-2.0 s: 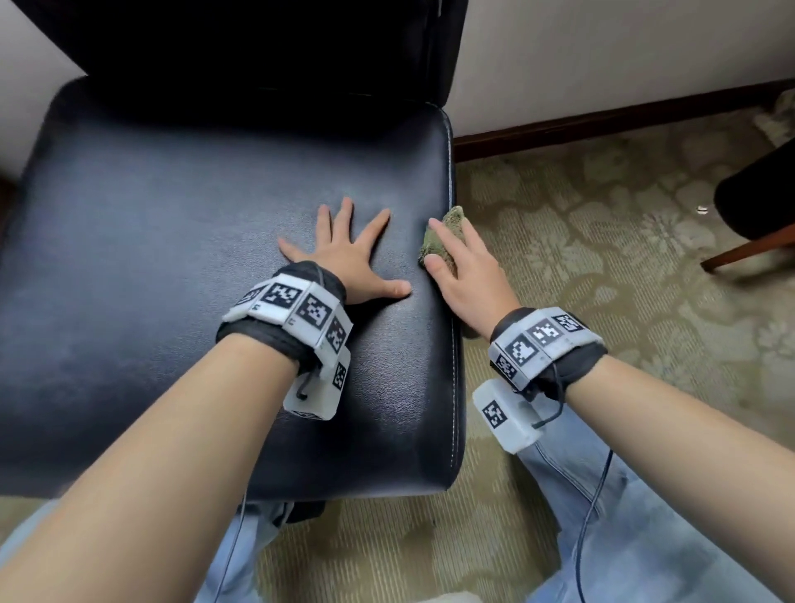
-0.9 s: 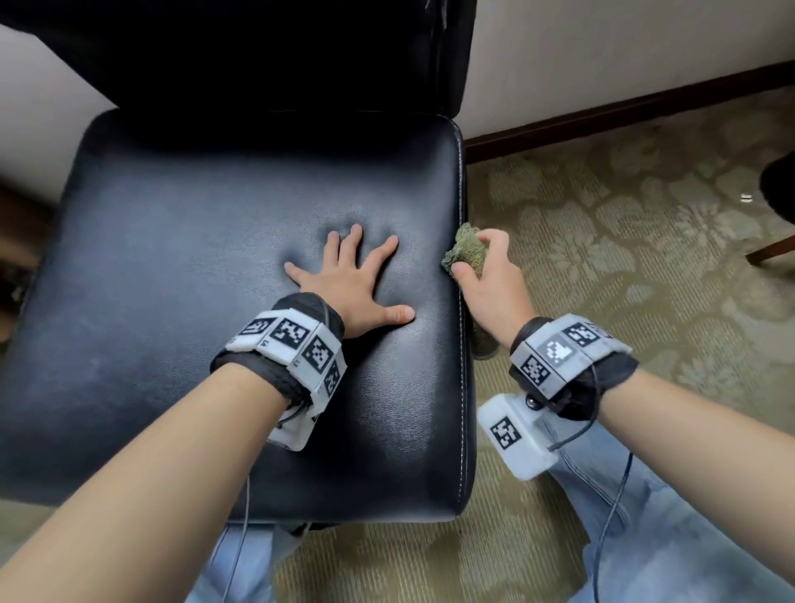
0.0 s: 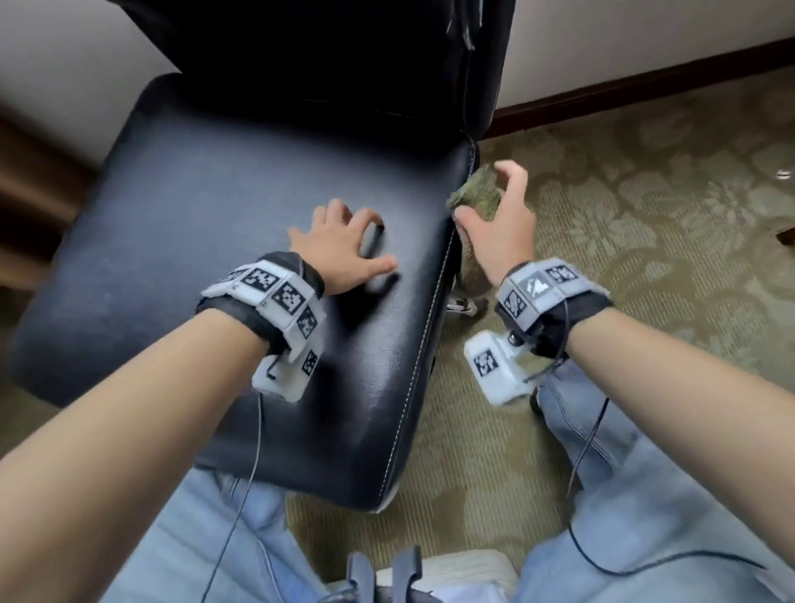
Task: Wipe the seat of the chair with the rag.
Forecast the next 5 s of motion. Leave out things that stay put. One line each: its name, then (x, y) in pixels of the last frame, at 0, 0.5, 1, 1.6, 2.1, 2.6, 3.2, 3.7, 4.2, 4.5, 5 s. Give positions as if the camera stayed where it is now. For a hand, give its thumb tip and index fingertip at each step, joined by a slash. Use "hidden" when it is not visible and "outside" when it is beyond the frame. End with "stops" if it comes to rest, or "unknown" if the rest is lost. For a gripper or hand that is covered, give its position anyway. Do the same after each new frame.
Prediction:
olive green rag: (476, 205) (474, 197) (464, 184) (473, 144) (470, 204) (469, 133) (468, 140) (484, 161) (495, 234) (517, 313) (504, 304)
black leather swivel chair: (298, 193) (302, 178) (302, 178) (302, 178) (302, 178) (302, 178) (302, 178) (311, 175) (318, 193) (354, 220) (348, 202)
left hand: (397, 258)/(381, 219) (420, 269)/(401, 197) (420, 268)/(400, 197) (421, 269)/(400, 198) (426, 266)/(405, 194) (427, 264)/(406, 193) (428, 262)/(405, 192) (429, 263)/(406, 192) (408, 323)/(403, 244) (412, 372)/(435, 291) (441, 295)/(432, 253)
right hand: (463, 205)/(493, 164) (466, 197)/(489, 175) (457, 193)/(467, 161) (467, 150)/(471, 126) (463, 213)/(464, 182) (467, 135)/(468, 120) (464, 141)/(479, 110) (433, 164)/(450, 166) (444, 232)/(469, 231) (484, 285)/(527, 277) (501, 267)/(546, 238)

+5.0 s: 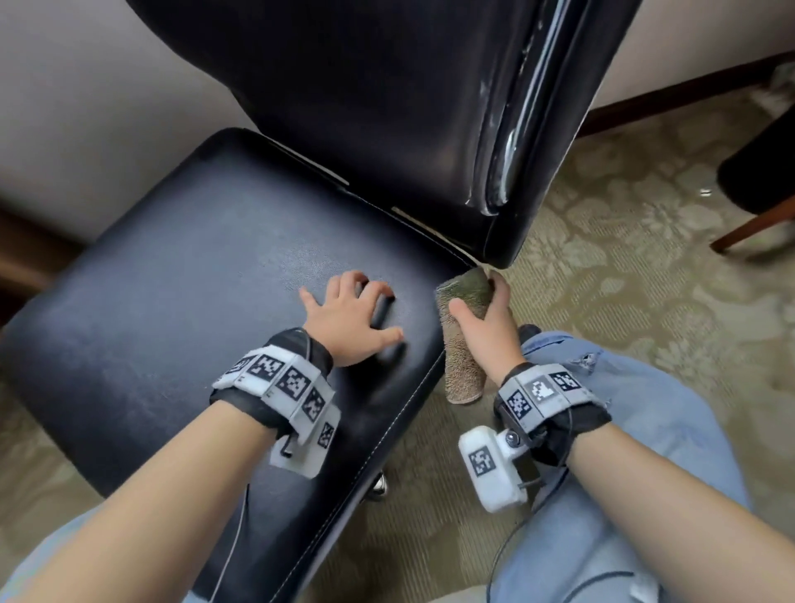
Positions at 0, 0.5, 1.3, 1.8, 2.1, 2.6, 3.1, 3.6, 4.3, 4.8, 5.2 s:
olive green rag: (462, 329) (462, 289) (456, 269) (448, 261) (458, 291) (472, 314) (416, 253) (394, 234) (386, 226) (358, 217) (355, 214)
black leather swivel chair: (311, 249) (302, 240) (302, 240) (302, 240) (302, 240) (302, 240) (302, 240) (300, 236) (299, 239) (297, 233) (293, 232)
left hand: (402, 326)/(392, 288) (407, 302)/(393, 252) (402, 305)/(393, 253) (390, 320)/(391, 264) (390, 318)/(390, 265) (388, 317)/(389, 266) (383, 319)/(387, 266) (348, 308)/(342, 254) stops
right hand: (454, 296)/(493, 266) (450, 290)/(479, 270) (441, 279)/(460, 248) (422, 272)/(437, 240) (446, 292)/(459, 257) (457, 280)/(462, 267) (407, 274)/(416, 230) (383, 253)/(386, 221) (381, 230)/(396, 231) (349, 234)/(362, 201) (342, 222)/(362, 216)

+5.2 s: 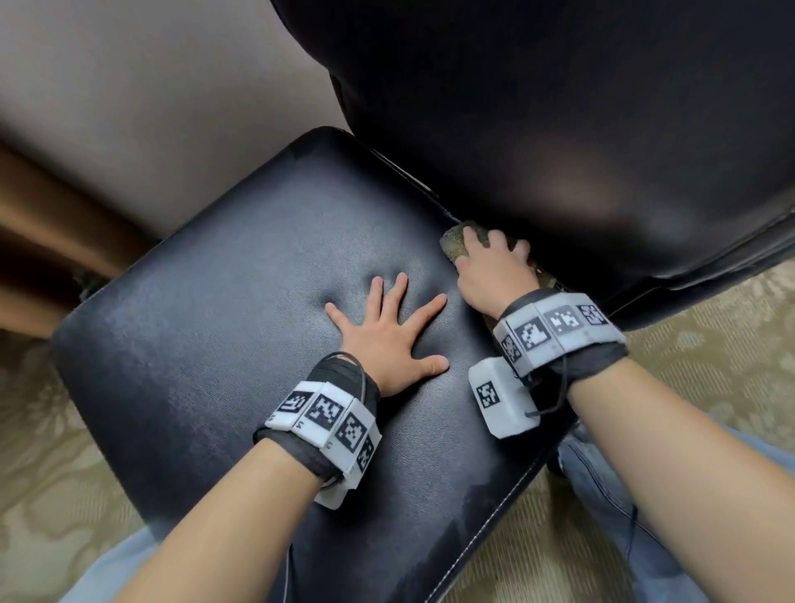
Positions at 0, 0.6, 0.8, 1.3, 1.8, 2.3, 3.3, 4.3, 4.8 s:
olive green rag: (463, 245) (455, 236) (428, 212) (429, 214) (437, 217) (406, 201) (391, 187) (311, 129) (314, 138)
left hand: (449, 358)/(443, 292) (392, 307)/(369, 252) (401, 312)/(369, 263) (396, 347)/(371, 264) (387, 332)/(373, 265) (347, 288)/(353, 245) (314, 268)/(291, 213) stops
right hand: (456, 256)/(462, 244) (454, 256)/(460, 232) (429, 231)/(438, 204) (430, 233)/(441, 207) (440, 235)/(449, 217) (403, 219)/(410, 184) (389, 197)/(407, 170) (309, 150)/(323, 122) (315, 150)/(322, 120)

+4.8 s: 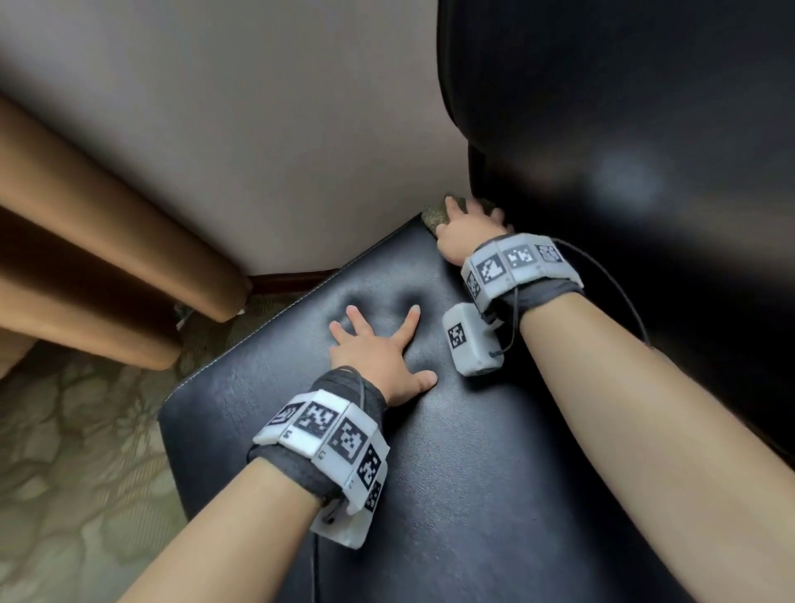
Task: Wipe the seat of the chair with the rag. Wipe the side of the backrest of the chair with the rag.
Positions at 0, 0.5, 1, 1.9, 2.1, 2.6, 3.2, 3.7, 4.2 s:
olive green rag: (442, 216) (443, 210) (440, 209) (477, 237) (498, 280) (685, 402) hidden hidden hidden
left hand: (435, 371)/(415, 301) (433, 369)/(413, 301) (434, 371)/(414, 301) (433, 374)/(412, 305) (448, 305)/(452, 315) (681, 283)/(740, 313) unknown
right hand: (444, 232)/(451, 196) (433, 218)/(449, 196) (441, 218)/(449, 191) (486, 242)/(491, 197) (503, 262)/(504, 200) (650, 473)/(733, 201) unknown

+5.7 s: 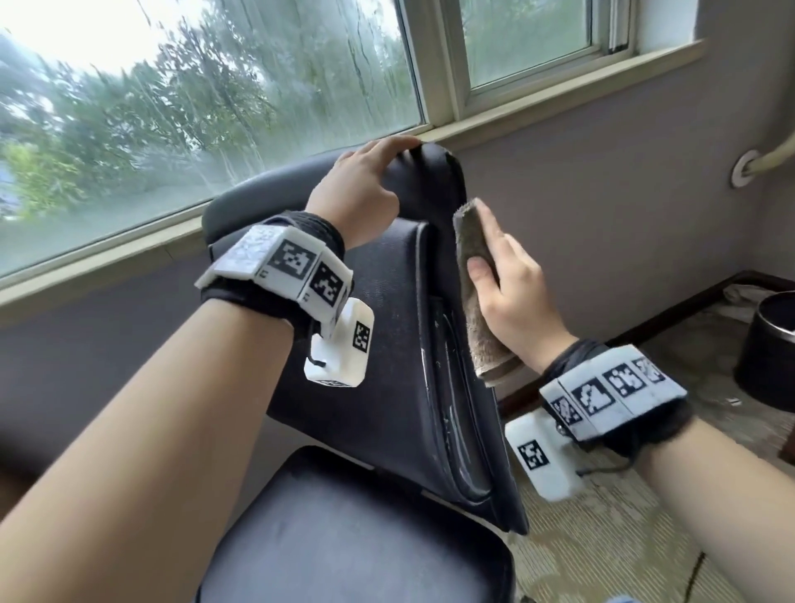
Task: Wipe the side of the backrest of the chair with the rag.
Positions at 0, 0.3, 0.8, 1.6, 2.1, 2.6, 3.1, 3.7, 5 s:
olive green rag: (478, 288) (475, 230) (473, 225) (471, 238) (469, 309) (467, 266) (493, 395) (493, 404) (489, 420)
left hand: (370, 201)/(420, 137) (372, 204)/(417, 135) (374, 210)/(411, 138) (372, 214)/(411, 137) (399, 218)/(400, 132) (419, 284)/(387, 215) (440, 330)/(386, 267) (433, 334)/(386, 265) (426, 320)/(372, 267)
right hand: (472, 257)/(478, 201) (460, 173)/(445, 126) (458, 165)/(441, 117) (464, 199)/(460, 138) (453, 305)/(468, 246) (458, 234)/(469, 178) (485, 383)/(492, 330) (482, 389)/(492, 345) (478, 409)/(476, 367)

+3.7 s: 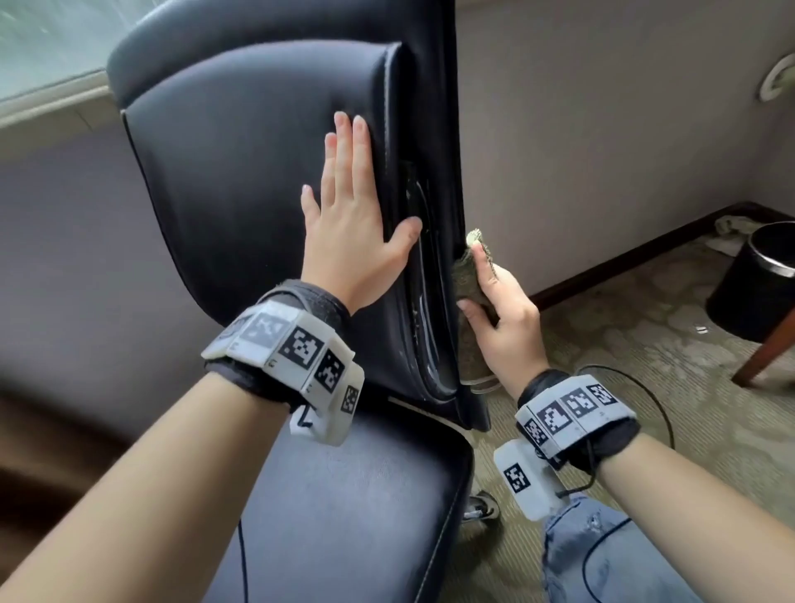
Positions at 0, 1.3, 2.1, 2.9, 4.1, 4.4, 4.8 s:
olive green rag: (475, 308) (468, 329) (459, 317) (476, 335) (497, 365) (470, 370) (470, 374)
black leather swivel chair: (335, 373) (335, 373) (360, 355) (374, 381) (388, 381) (395, 384) (408, 382)
left hand: (411, 219)/(354, 120) (403, 204)/(336, 127) (428, 250)/(358, 189) (429, 279)/(362, 231) (428, 293)/(356, 248) (428, 314)/(357, 283) (427, 319)/(360, 287)
right hand: (464, 292)/(481, 240) (456, 318)/(459, 271) (454, 309)/(463, 270) (471, 325)/(482, 282) (489, 353)/(493, 313) (464, 370)/(465, 330) (468, 374)/(470, 343)

